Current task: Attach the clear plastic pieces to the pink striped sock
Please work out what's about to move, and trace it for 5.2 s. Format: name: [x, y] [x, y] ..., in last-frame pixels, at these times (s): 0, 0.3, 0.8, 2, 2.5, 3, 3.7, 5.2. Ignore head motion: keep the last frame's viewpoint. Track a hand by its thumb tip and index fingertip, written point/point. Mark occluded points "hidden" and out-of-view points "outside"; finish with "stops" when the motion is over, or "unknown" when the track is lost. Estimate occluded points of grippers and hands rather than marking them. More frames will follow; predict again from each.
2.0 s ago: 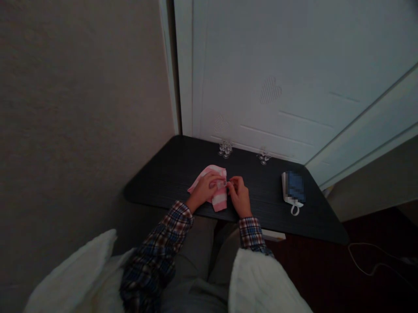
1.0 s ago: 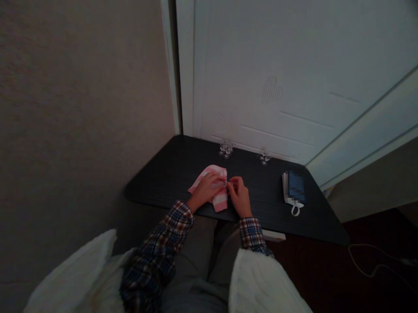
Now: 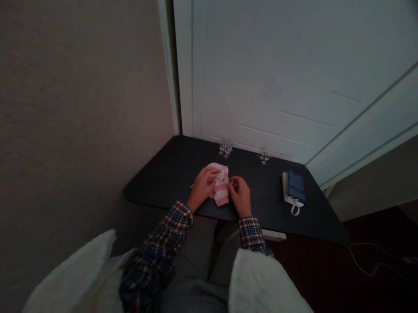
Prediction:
pink striped sock: [218, 184] [218, 183] [217, 183] [217, 183] [214, 183] [218, 182] [217, 182] [215, 175]
left hand: [219, 178]/[219, 172] [217, 177]/[217, 172] [214, 175]/[214, 171] [215, 175]/[214, 174] [212, 174]/[211, 169] [218, 177]/[217, 168] [220, 178]/[220, 173] [215, 169]/[216, 165]

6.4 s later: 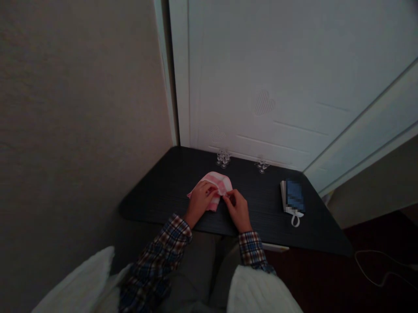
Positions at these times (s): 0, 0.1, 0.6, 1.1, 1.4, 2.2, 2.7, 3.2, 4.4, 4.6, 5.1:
right hand: [225, 197]/[226, 195] [224, 197]/[226, 194] [227, 195]/[229, 187] stops

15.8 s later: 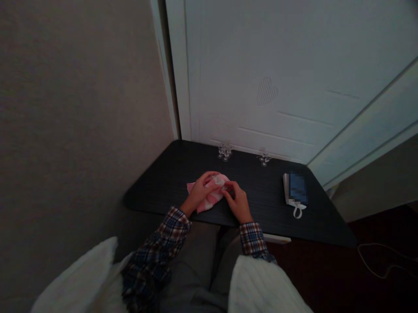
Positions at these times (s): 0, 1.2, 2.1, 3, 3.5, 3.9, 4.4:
clear plastic piece: [221, 183] [225, 184] [231, 186] [236, 185] [232, 183] [230, 183] [229, 185]
left hand: [219, 181]/[220, 174] [222, 186]/[222, 181] [227, 192]/[228, 185] [218, 180]/[219, 178] [226, 192]/[228, 190] [224, 189]/[225, 187] [223, 188]/[224, 185]
right hand: [222, 191]/[223, 185] [225, 189]/[228, 181] [230, 186]/[235, 178] [235, 186]/[239, 177] [232, 187]/[236, 178] [229, 187]/[234, 177] [227, 188]/[231, 178]

